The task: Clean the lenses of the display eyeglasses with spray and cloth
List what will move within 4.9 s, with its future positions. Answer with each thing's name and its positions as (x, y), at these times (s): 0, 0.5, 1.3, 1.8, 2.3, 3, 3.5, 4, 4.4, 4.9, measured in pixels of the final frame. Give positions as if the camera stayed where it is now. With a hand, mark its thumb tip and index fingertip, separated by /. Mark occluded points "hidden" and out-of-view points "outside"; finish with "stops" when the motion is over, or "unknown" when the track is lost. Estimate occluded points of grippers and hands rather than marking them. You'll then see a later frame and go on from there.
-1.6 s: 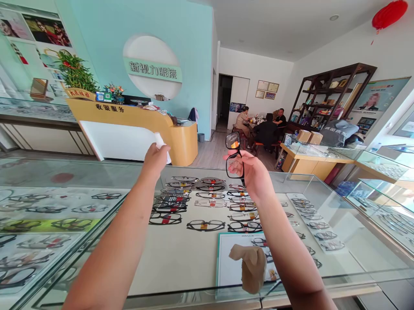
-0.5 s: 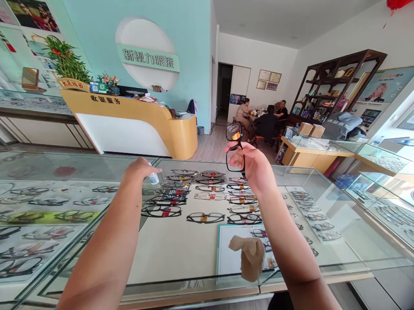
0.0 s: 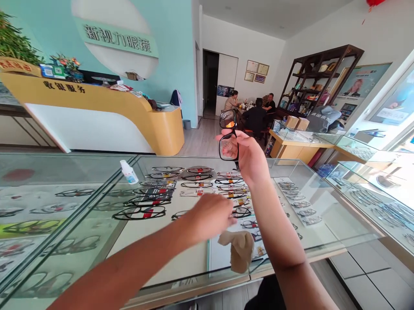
black-framed eyeglasses: (230, 132) (229, 132) (231, 132) (231, 132) (227, 134) (215, 140) (200, 155) stops
beige cleaning cloth: (239, 249) (244, 255) (227, 230) (204, 186) (189, 161) (185, 153) (179, 150) (173, 146) (176, 143) (180, 138)
left hand: (234, 221)/(225, 221) (238, 242)/(229, 245) (223, 222)/(228, 219) (208, 170)/(204, 168) (201, 148)/(198, 146) (194, 149)/(179, 134) unknown
right hand: (236, 139)/(226, 136) (235, 139)/(223, 137) (236, 139)/(223, 135) (236, 141)/(224, 135) (233, 144)/(221, 138) (221, 150)/(208, 146) (203, 158)/(193, 161) (202, 159)/(194, 166) (204, 156)/(197, 164) (199, 157)/(194, 167)

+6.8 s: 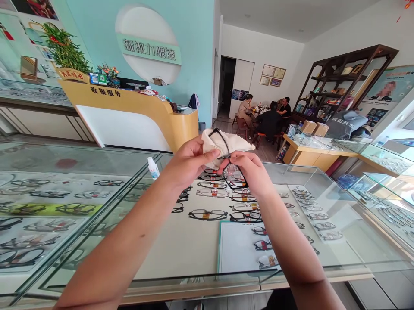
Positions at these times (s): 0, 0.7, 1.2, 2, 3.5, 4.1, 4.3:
black-framed eyeglasses: (228, 157) (226, 157) (226, 159) (220, 158) (223, 156) (241, 141) (236, 144)
beige cleaning cloth: (223, 145) (222, 144) (219, 147) (217, 144) (218, 147) (226, 166) (225, 168)
left hand: (223, 150)/(221, 145) (224, 154)/(222, 140) (218, 148)/(220, 145) (219, 144)/(215, 143) (202, 126)/(208, 138) (227, 146)/(234, 155) (229, 147)/(236, 152)
right hand: (229, 159)/(227, 171) (228, 159)/(226, 174) (228, 159)/(224, 174) (220, 160)/(215, 174) (224, 156)/(217, 169) (244, 143)/(231, 146) (239, 146)/(224, 148)

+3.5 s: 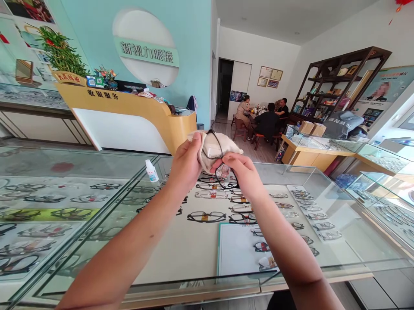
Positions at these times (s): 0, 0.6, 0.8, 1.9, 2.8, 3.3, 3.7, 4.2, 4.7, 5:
black-framed eyeglasses: (221, 158) (238, 143) (233, 146) (240, 144) (236, 146) (231, 148) (232, 147) (236, 144) (230, 149) (238, 147)
beige cleaning cloth: (216, 149) (223, 168) (223, 170) (230, 163) (228, 169) (223, 164) (223, 170) (228, 166) (220, 169) (229, 169)
left hand: (199, 128)/(206, 141) (224, 148)/(231, 157) (226, 149)/(234, 154) (241, 170)/(240, 159) (233, 168)/(238, 160) (236, 160)/(233, 156) (223, 150)/(232, 151) (238, 170)/(240, 149) (227, 151)/(232, 155) (229, 160)/(239, 158)
right hand: (222, 158)/(215, 171) (241, 145)/(228, 148) (236, 148)/(222, 150) (243, 143)/(231, 145) (240, 144)/(227, 147) (233, 149)/(217, 149) (231, 149)/(223, 159) (240, 144)/(229, 147) (229, 153)/(214, 151) (243, 146)/(228, 148)

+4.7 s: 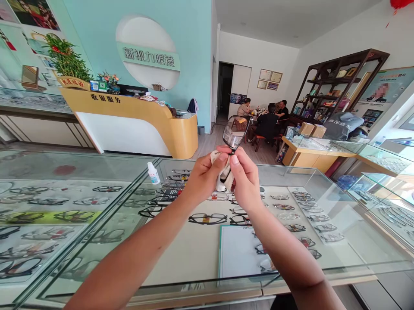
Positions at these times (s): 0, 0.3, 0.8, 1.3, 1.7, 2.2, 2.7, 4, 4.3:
black-framed eyeglasses: (232, 151) (239, 149) (239, 148) (237, 149) (234, 152) (238, 150) (240, 149) (261, 141) (271, 138)
beige cleaning cloth: (221, 171) (231, 171) (230, 167) (230, 168) (226, 169) (231, 172) (232, 169) (231, 165) (249, 211)
left hand: (229, 153)/(233, 156) (230, 161)/(240, 159) (238, 175)/(242, 155) (243, 175)/(239, 152) (237, 162)/(234, 159) (233, 158)/(238, 161) (241, 176)/(242, 155) (230, 153)/(227, 168) (254, 200)/(251, 205)
right hand: (231, 155)/(216, 153) (244, 148)/(229, 150) (243, 146)/(231, 150) (242, 147)/(227, 153) (238, 151)/(220, 152) (242, 148)/(226, 153) (244, 145)/(231, 153) (270, 135)/(254, 142) (281, 133)/(259, 142)

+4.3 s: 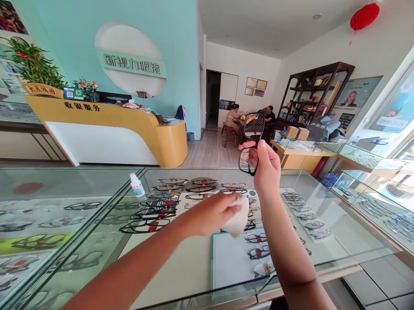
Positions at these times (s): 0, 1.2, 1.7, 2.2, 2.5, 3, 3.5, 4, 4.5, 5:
black-framed eyeglasses: (253, 144) (230, 167) (228, 170) (231, 173) (229, 170) (200, 144) (200, 146) (198, 144) (211, 150) (177, 137)
beige cleaning cloth: (237, 216) (242, 264) stops
left hand: (242, 205)/(239, 210) (212, 176)/(206, 145) (217, 176)/(204, 146) (222, 183)/(203, 155) (220, 181)/(202, 153) (197, 159)/(157, 140) (203, 163)/(157, 144) (196, 157)/(154, 140) (207, 166)/(159, 135) (175, 156)/(109, 123)
right hand: (261, 140)/(243, 148) (231, 165)/(225, 185) (230, 169)/(226, 190) (231, 172)/(229, 194) (231, 167)/(224, 187) (222, 165)/(237, 146) (223, 161)/(237, 142) (251, 166)/(250, 163) (249, 219)/(250, 209) (205, 160)/(228, 126)

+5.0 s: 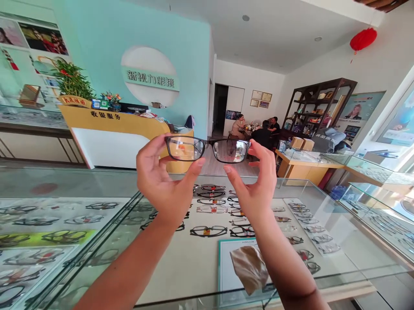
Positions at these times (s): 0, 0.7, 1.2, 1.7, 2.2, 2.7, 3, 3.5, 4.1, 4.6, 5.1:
black-framed eyeglasses: (210, 147) (219, 147) (221, 148) (224, 151) (224, 152) (224, 152) (223, 151) (219, 147) (217, 146) (221, 148) (223, 150)
left hand: (205, 162)/(167, 137) (214, 161)/(189, 137) (215, 164)/(189, 139) (217, 166)/(191, 142) (219, 168)/(193, 143) (218, 165)/(192, 142) (217, 163)/(191, 142) (214, 161)/(189, 139) (211, 158)/(189, 139) (215, 161)/(188, 140) (217, 164)/(192, 142)
right hand: (228, 166)/(248, 140) (232, 163)/(250, 143) (234, 163)/(249, 145) (233, 163)/(245, 149) (233, 164)/(244, 149) (233, 164)/(245, 150) (234, 165)/(245, 150) (237, 165)/(247, 145) (238, 166)/(245, 143) (238, 162)/(246, 145) (236, 160)/(244, 149)

